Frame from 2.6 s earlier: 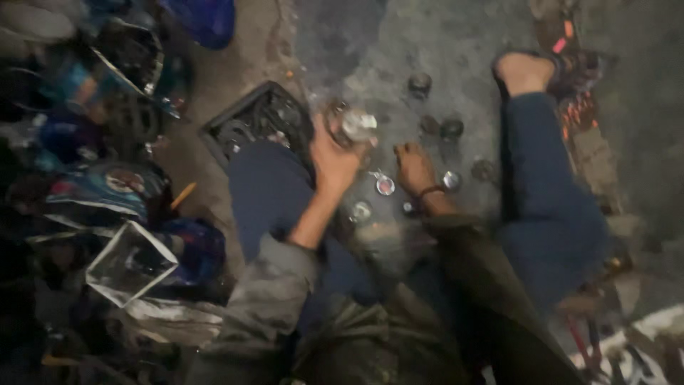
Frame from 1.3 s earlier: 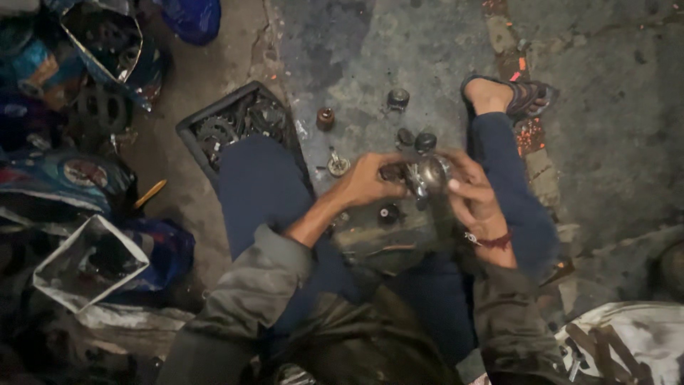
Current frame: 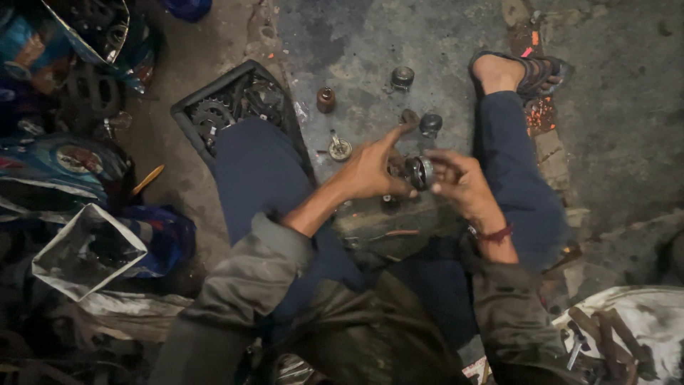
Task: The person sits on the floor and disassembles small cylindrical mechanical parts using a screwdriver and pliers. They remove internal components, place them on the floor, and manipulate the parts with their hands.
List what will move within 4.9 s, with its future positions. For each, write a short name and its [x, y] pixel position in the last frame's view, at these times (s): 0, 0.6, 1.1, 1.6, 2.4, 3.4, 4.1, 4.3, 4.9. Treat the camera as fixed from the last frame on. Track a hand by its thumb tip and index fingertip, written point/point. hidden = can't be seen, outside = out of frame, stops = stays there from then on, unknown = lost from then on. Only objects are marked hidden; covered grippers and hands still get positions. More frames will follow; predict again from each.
chrome bell dome with red sticker: [424, 172] [421, 173] [422, 178] [423, 175] [422, 175] [411, 157] [404, 150] [403, 152] [396, 157]
silver bell base with gears: [411, 172] [411, 173] [412, 178] [411, 175] [410, 176] [405, 164] [401, 159] [401, 163] [395, 169]
left hand: [413, 196]/[413, 119] [411, 190]/[412, 134] [409, 199]/[419, 131] [406, 197]/[416, 131] [409, 198]/[418, 129] [408, 182]/[407, 127] [399, 172]/[396, 118] [399, 177]/[394, 115] [405, 185]/[401, 123]
right hand: [432, 189]/[426, 154] [426, 196]/[427, 160] [437, 176]/[437, 171] [427, 204]/[444, 140] [426, 205]/[436, 145] [430, 182]/[433, 168] [430, 168]/[435, 174] [431, 174]/[434, 172] [425, 166]/[429, 180]

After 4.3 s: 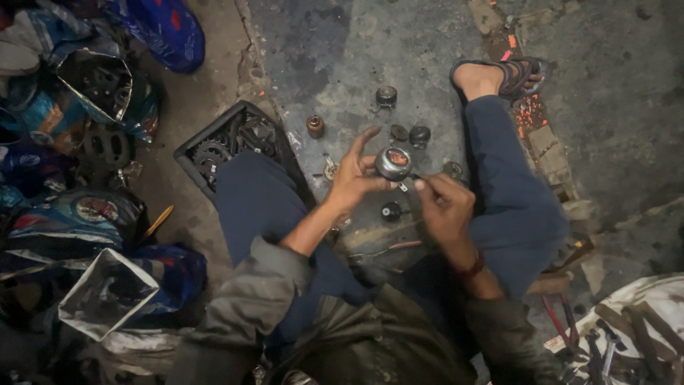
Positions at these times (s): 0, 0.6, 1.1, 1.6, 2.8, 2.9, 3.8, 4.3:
chrome bell dome with red sticker: [394, 163] [390, 168] [393, 171] [393, 171] [383, 173] stops
left hand: [391, 187]/[378, 129] [400, 194]/[386, 135] [398, 198]/[389, 134] [393, 198]/[390, 134] [385, 205]/[385, 129] stops
right hand: [420, 180]/[423, 177] [417, 173]/[423, 185] [420, 172]/[422, 179] [420, 174]/[420, 177] [416, 182]/[419, 178] [433, 185]/[428, 179] [409, 189]/[414, 187] [431, 184]/[426, 176]

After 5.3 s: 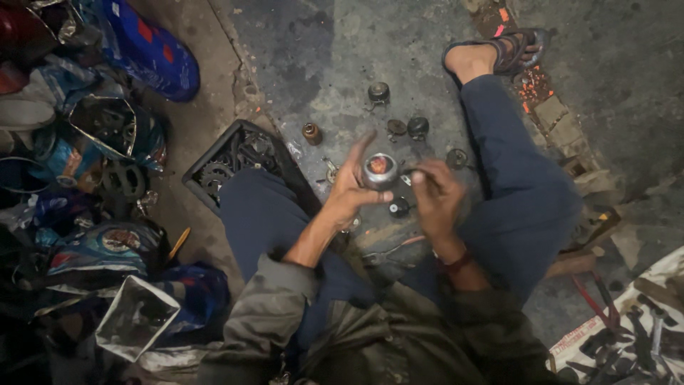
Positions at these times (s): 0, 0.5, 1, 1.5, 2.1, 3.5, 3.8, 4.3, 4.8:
chrome bell dome with red sticker: [379, 168] [381, 167] [379, 167] [384, 170] [385, 172] [333, 141] [346, 150] [370, 167] [388, 196]
silver bell base with gears: hidden hidden hidden hidden hidden [332, 154] [343, 162] [360, 173] [378, 198]
left hand: [388, 199]/[373, 131] [387, 196]/[374, 126] [393, 194]/[366, 124] [387, 202]/[378, 136] [390, 201]/[378, 135] [354, 160]/[333, 133] [360, 168]/[319, 129] [364, 183]/[356, 150] [369, 211]/[379, 157]
right hand: [414, 172]/[413, 167] [407, 175]/[413, 174] [412, 173]/[413, 168] [413, 172]/[416, 176] [412, 176]/[412, 175] [515, 151]/[498, 154] [472, 159]/[459, 159] [420, 176]/[417, 175] [396, 212]/[395, 177]

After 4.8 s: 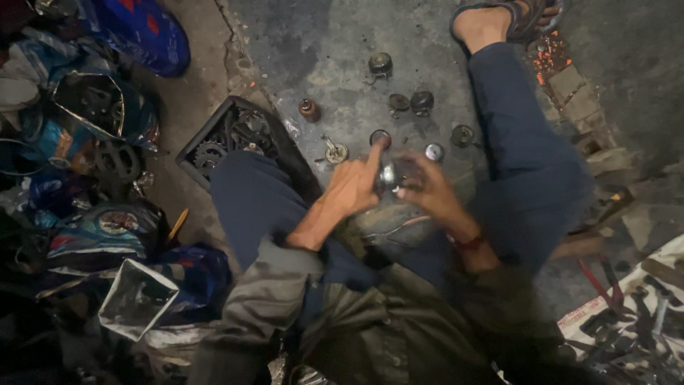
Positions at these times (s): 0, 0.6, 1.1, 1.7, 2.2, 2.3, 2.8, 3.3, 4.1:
chrome bell dome with red sticker: [391, 175] [393, 174] [392, 173] [393, 173] [413, 163] [412, 164] [404, 172] [392, 179] [378, 188]
silver bell base with gears: [381, 178] hidden hidden hidden [362, 143] [344, 129] [335, 127] [339, 129] [361, 138]
left hand: [371, 191]/[382, 134] [370, 194]/[384, 134] [370, 192]/[387, 132] [370, 192]/[387, 137] [371, 163]/[354, 111] [363, 145]/[338, 104] [356, 140]/[332, 108] [357, 143]/[341, 114] [370, 159]/[353, 103]
right hand: [399, 191]/[400, 156] [393, 190]/[400, 146] [386, 184]/[394, 155] [390, 182]/[391, 160] [413, 182]/[409, 141] [410, 182]/[408, 142] [401, 190]/[394, 156] [373, 194]/[368, 178] [408, 130]/[398, 134]

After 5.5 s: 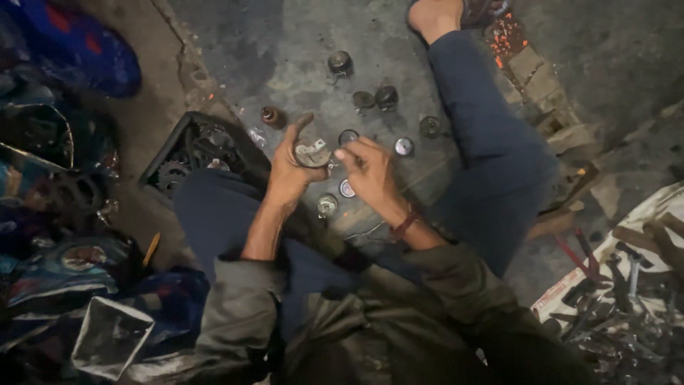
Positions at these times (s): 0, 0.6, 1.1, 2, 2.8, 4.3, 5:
silver bell base with gears: [312, 152] [310, 151] [295, 124] [335, 130] hidden hidden hidden
dark olive bell base with lever: [431, 126] [431, 126] [431, 126] [427, 110] [360, 126] [358, 141] [355, 140]
left hand: [329, 176]/[315, 115] [322, 177]/[313, 116] [318, 140]/[291, 106] [336, 135]/[329, 120] [378, 155]/[359, 95] [381, 165]/[351, 98] [375, 159]/[343, 100]
right hand: [338, 151]/[340, 150] [336, 156]/[341, 153] [422, 132]/[432, 113] [430, 108]/[439, 108] [390, 139]/[390, 138] [397, 142]/[398, 140] [391, 149]/[393, 145]

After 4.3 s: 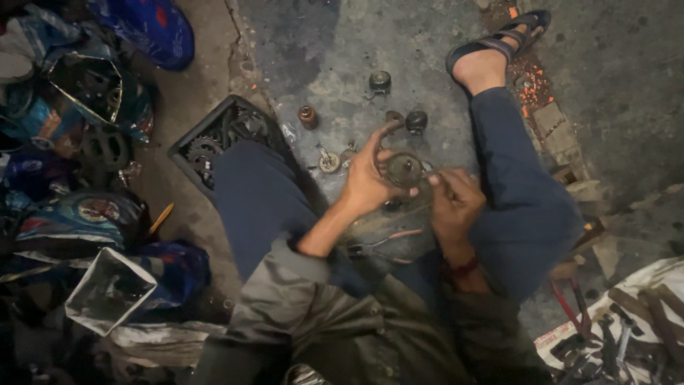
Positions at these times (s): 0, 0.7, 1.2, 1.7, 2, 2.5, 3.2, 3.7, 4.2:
dark olive bell base with lever: [403, 169] [397, 167] [398, 169] [355, 108] [349, 90] [355, 105] stops
rusty brown bell base: [394, 118] [394, 118] [394, 118] [394, 118] [394, 118] [394, 118] [399, 113] [420, 142] [412, 162]
left hand: [413, 193]/[398, 124] [408, 185]/[387, 122] [406, 186]/[388, 125] [376, 122]/[349, 82] [357, 106]/[347, 81] [359, 123]/[344, 95] [385, 124]/[386, 114] [415, 170]/[405, 149] [414, 185]/[414, 153]
right hand: [433, 174]/[434, 172] [425, 179]/[426, 175] [425, 179]/[426, 175] [480, 159]/[474, 162] [469, 155]/[466, 159] [459, 147]/[455, 152] [439, 148]/[439, 145] [436, 161]/[436, 154] [439, 167]/[440, 162]

